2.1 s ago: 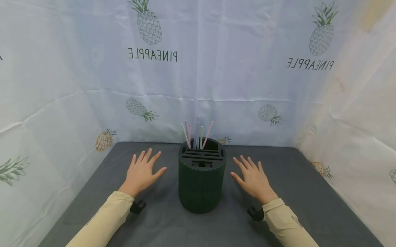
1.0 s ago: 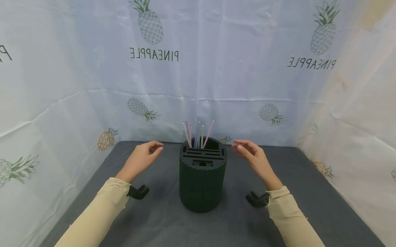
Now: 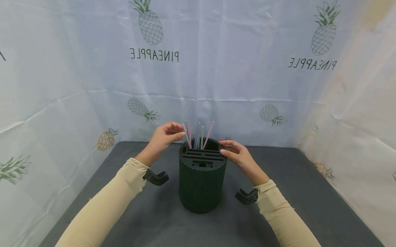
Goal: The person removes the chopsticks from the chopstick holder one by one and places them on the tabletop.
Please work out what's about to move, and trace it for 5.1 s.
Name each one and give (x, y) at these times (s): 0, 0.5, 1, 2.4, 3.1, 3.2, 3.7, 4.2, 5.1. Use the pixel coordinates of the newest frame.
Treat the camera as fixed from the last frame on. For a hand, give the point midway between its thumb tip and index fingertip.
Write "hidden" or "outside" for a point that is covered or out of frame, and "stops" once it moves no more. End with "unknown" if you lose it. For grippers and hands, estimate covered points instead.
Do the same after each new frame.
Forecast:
light green chopstick: (186, 136) (187, 137) (187, 136) (144, 140) (157, 184) (158, 186) (160, 194) stops
left hand: (183, 133) (185, 136) (186, 136) (132, 112) (156, 159) (157, 161) (162, 170) (164, 173) (165, 160)

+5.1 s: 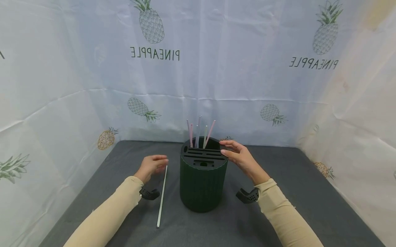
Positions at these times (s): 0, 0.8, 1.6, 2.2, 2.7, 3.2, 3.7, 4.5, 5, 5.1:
purple chopstick: (189, 132) (189, 132) (190, 133) (158, 106) (147, 156) (151, 186) (154, 195) (155, 197) stops
left hand: (165, 160) (185, 128) (189, 130) (142, 83) (143, 128) (150, 160) (156, 171) (159, 176) (159, 160) (160, 149)

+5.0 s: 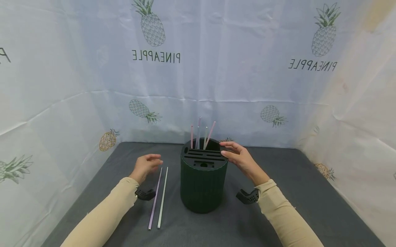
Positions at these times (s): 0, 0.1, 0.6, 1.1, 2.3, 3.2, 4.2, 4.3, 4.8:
pink chopstick: (192, 137) (192, 137) (192, 137) (192, 137) (155, 99) (143, 178) (147, 198) stops
left hand: (160, 160) (160, 150) (182, 128) (193, 139) (142, 78) (141, 154) (152, 177) stops

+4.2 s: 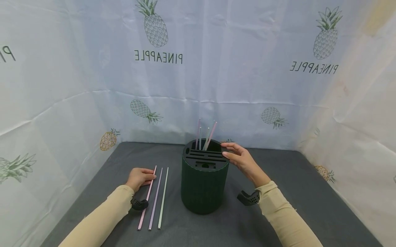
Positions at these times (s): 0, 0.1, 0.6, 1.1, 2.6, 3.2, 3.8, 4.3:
light blue chopstick: (200, 138) (200, 138) (200, 138) (200, 138) (202, 139) (199, 132) (159, 109) (138, 162)
left hand: (153, 177) (153, 178) (153, 180) (154, 166) (202, 142) (200, 132) (148, 86) (136, 137)

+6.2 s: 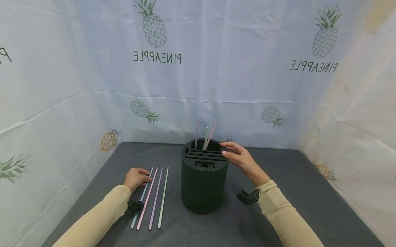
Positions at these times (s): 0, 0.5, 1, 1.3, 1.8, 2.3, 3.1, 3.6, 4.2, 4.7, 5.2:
purple chopstick: (197, 134) (197, 134) (197, 134) (197, 134) (198, 135) (191, 121) (134, 147) (132, 186) (134, 197) stops
left hand: (148, 180) (150, 161) (181, 125) (195, 123) (200, 131) (188, 104) (129, 121) (136, 160) (140, 175) (141, 178) (142, 179)

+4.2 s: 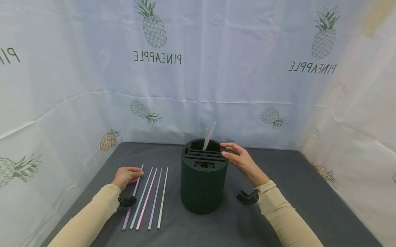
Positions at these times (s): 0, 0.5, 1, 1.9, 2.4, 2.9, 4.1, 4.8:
light green chopstick: (206, 139) (206, 139) (206, 139) (206, 139) (206, 139) (206, 138) (130, 123) (124, 181)
left hand: (139, 175) (141, 178) (141, 179) (172, 127) (206, 134) (207, 144) (122, 98) (128, 159)

